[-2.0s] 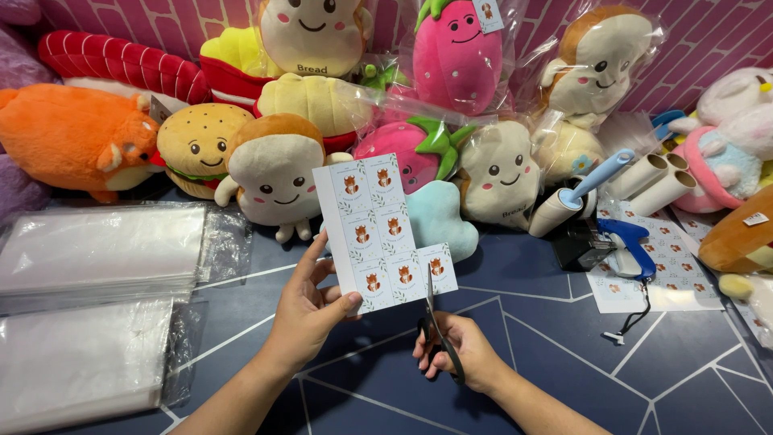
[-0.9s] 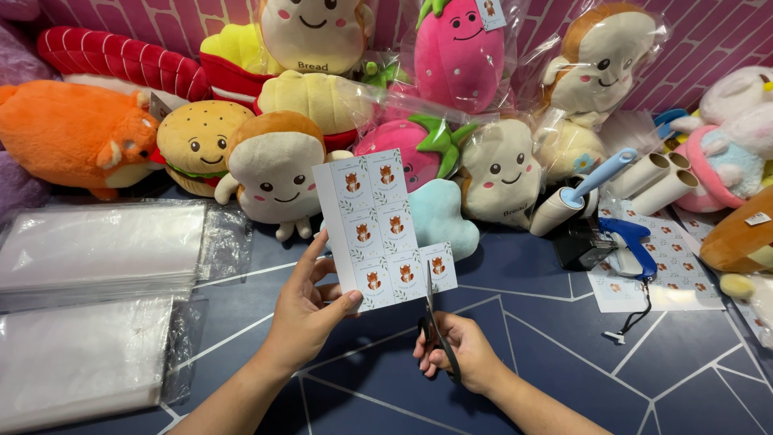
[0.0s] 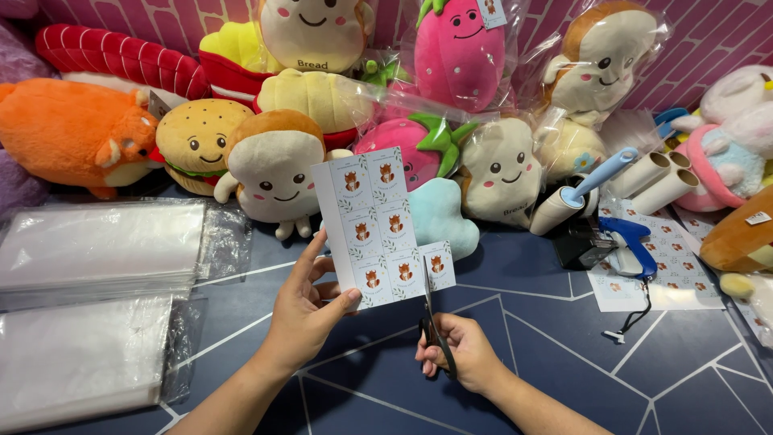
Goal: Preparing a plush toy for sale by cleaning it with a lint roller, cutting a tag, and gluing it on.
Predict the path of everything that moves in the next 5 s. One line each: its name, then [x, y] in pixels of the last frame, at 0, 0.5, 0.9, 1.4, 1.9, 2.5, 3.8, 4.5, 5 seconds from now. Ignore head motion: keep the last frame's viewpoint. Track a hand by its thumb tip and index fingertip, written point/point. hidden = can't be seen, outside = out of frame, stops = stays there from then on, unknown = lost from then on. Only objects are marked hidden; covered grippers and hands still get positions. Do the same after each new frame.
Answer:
sheet of printed fox tags: [367, 228] [366, 228] [365, 228] [364, 228] [379, 237] [381, 240] [380, 239] [395, 252] [394, 252]
single small fox tag: [438, 266] [437, 264] [436, 264] [436, 264] [449, 278] [449, 280] [448, 278] [457, 292] [453, 285]
black-handled scissors: [430, 317] [429, 315] [429, 315] [428, 315] [436, 316] [436, 318] [437, 317] [445, 323] [444, 324]
left hand: [357, 293]/[323, 227] [355, 292]/[322, 228] [355, 291]/[322, 227] [355, 291]/[321, 225] [365, 301]/[335, 237] [365, 303]/[336, 238] [365, 303]/[337, 238] [374, 312]/[351, 246] [374, 311]/[351, 245]
right hand: [420, 350]/[424, 345] [418, 345]/[426, 347] [418, 344]/[429, 348] [416, 344]/[433, 350] [427, 349]/[425, 344] [424, 347]/[427, 347] [421, 341]/[432, 347] [428, 343]/[425, 336] [427, 339]/[420, 325]

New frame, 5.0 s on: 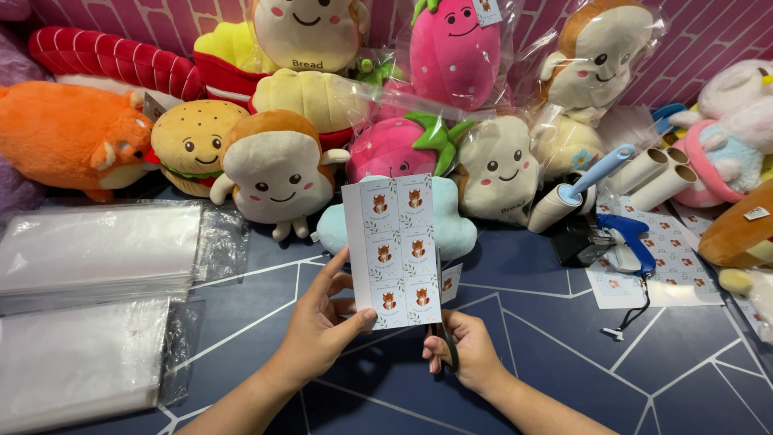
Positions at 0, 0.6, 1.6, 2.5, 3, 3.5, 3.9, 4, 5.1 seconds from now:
sheet of printed fox tags: [391, 253] [391, 252] [377, 240] [377, 236] [381, 240] [382, 242] [381, 241] [382, 242] [722, 287]
single small fox tag: [451, 284] hidden [434, 306] stops
black-handled scissors: [442, 324] [442, 322] [462, 293] [520, 304] [524, 289] [673, 263] [670, 261] [670, 262] hidden
left hand: [371, 312]/[348, 246] [373, 312]/[349, 247] [364, 302]/[336, 240] [362, 295]/[336, 236] [363, 298]/[340, 239] [364, 298]/[340, 239] [365, 297]/[340, 238] [366, 298]/[340, 239] [382, 314]/[393, 296]
right hand: [425, 338]/[419, 325] [424, 337]/[418, 322] [440, 319]/[442, 316] [529, 331]/[562, 329] [536, 308]/[543, 301] [677, 290]/[688, 278] [683, 274]/[681, 281] [683, 274]/[682, 281] [750, 309]/[763, 312]

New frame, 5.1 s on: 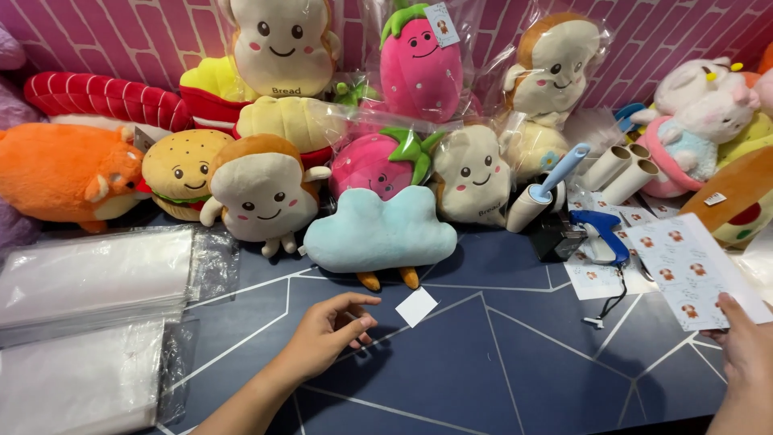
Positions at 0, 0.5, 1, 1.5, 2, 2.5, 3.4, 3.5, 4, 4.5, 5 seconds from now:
sheet of printed fox tags: [693, 272] [649, 262] [634, 249] stops
single small fox tag: [415, 307] [415, 307] [415, 307] [403, 321] [399, 331] [399, 337] [381, 330] [380, 328] [375, 326] [372, 328] [371, 319]
black-handled scissors: hidden hidden [650, 255] [650, 253] [692, 259] [692, 261] [690, 264] [692, 265] [692, 265] [694, 265] [707, 272]
left hand: [369, 320]/[379, 303] [368, 318]/[378, 304] [383, 337]/[394, 318] [390, 354]/[400, 322] [385, 347]/[396, 324] [388, 356]/[402, 325] [371, 340]/[379, 285] [371, 338]/[378, 289] [361, 339]/[376, 289] [356, 339]/[371, 289] [352, 320]/[371, 316]
right hand: [722, 291]/[735, 292] [656, 275]/[683, 277] [680, 258]/[676, 265] [655, 268]/[662, 274] [701, 264]/[710, 265] [692, 274]/[690, 276] [690, 277]/[689, 280] [691, 278]/[691, 280] [695, 280]/[692, 281] [695, 280]/[691, 280] [704, 281]/[702, 280]

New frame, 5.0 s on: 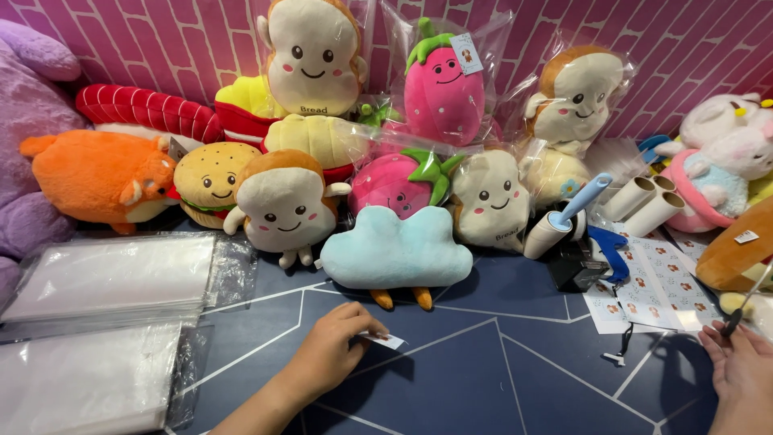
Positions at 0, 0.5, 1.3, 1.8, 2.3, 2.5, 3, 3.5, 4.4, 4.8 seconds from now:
single small fox tag: [384, 340] [368, 319] [365, 302] [391, 306] [395, 311] [397, 311] [403, 317] [406, 318] [385, 298] [378, 310]
black-handled scissors: [738, 314] [741, 315] [703, 297] [464, 331] [433, 346] [432, 348] [432, 347] [432, 346] [498, 305] [564, 285]
left hand: [365, 339]/[384, 336] [352, 317]/[369, 316] [353, 299]/[352, 289] [385, 315]/[375, 289] [384, 318]/[376, 292] [386, 318]/[379, 298] [393, 324]/[387, 305] [396, 326]/[390, 308] [364, 297]/[357, 277] [361, 296]/[362, 285]
right hand: [734, 323]/[732, 322] [737, 321]/[730, 320] [670, 301]/[668, 303] [457, 356]/[458, 360] [429, 373]/[435, 381] [428, 376]/[434, 384] [427, 374]/[435, 384] [427, 373]/[434, 384] [486, 324]/[479, 323] [543, 302]/[538, 297]

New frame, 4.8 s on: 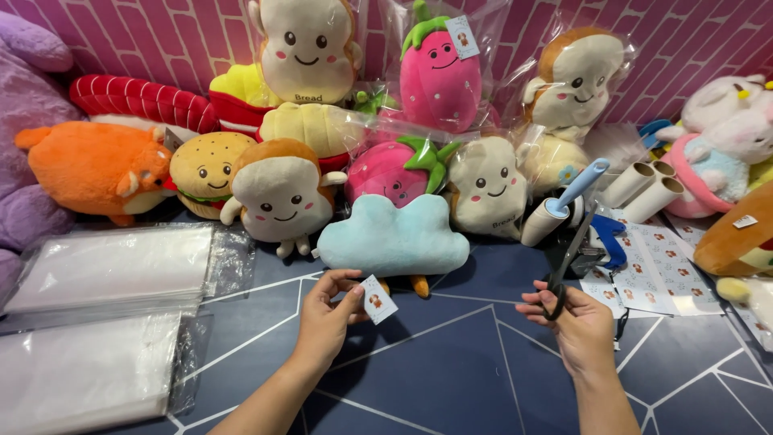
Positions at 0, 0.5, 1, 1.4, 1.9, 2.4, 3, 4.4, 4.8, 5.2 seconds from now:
single small fox tag: [376, 300] [377, 310] [382, 315] [382, 312] [380, 304] [382, 303] [380, 300] [384, 307] stops
black-handled scissors: [560, 273] [687, 266] [678, 274] stops
blue tagging gun: [609, 236] [609, 236] [609, 236] [609, 236] [608, 227] [672, 241] [551, 281] [436, 313] stops
left hand: [359, 286]/[360, 276] [377, 307]/[364, 279] [382, 310]/[373, 289] [382, 307]/[369, 284] [377, 300]/[372, 304] [379, 298]/[373, 303] [378, 296]/[380, 296] stops
right hand: [540, 290]/[536, 286] [683, 286]/[693, 291] [677, 288]/[690, 297] [638, 236]/[649, 251] [592, 228]/[609, 241] [658, 243]/[676, 243] [540, 295]/[530, 280] [427, 321]/[417, 313] stops

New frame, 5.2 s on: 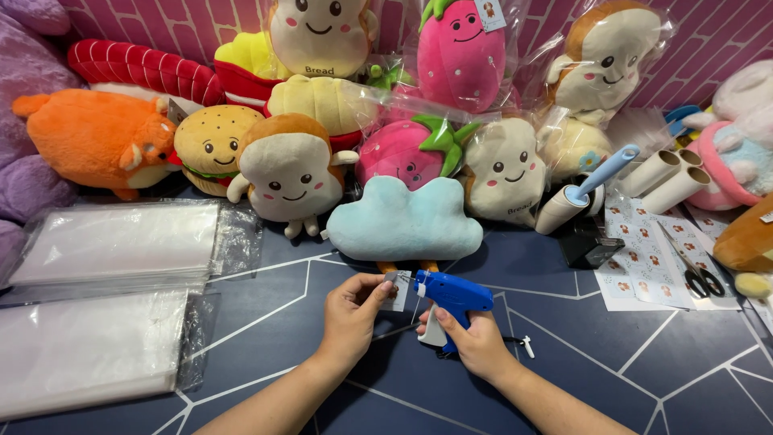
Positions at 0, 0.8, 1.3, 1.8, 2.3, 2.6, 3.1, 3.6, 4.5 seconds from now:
single small fox tag: [395, 290] [401, 288] [404, 288] [406, 289] [409, 286] [444, 258] [499, 228] [493, 232] [442, 288]
blue tagging gun: [454, 300] [457, 307] [457, 307] [452, 302] [452, 300] [481, 277] [532, 251] [523, 251] [477, 290]
light blue cloud plush: [405, 224] [405, 224] [405, 224] [405, 224] [405, 224] [405, 224] [408, 220] [405, 227] [363, 278]
left hand: [389, 283]/[391, 282] [397, 292]/[400, 286] [399, 293]/[403, 286] [405, 296]/[405, 284] [403, 293]/[414, 285] [392, 282]/[402, 279] [408, 265]/[427, 218] [399, 271]/[398, 220] [366, 301]/[343, 255]
right hand: [437, 309]/[426, 296] [438, 317]/[426, 305] [438, 315]/[425, 311] [434, 311]/[416, 312] [441, 310]/[423, 303] [469, 282]/[451, 279] [510, 252]/[504, 244] [505, 253]/[492, 249] [463, 301]/[443, 289]

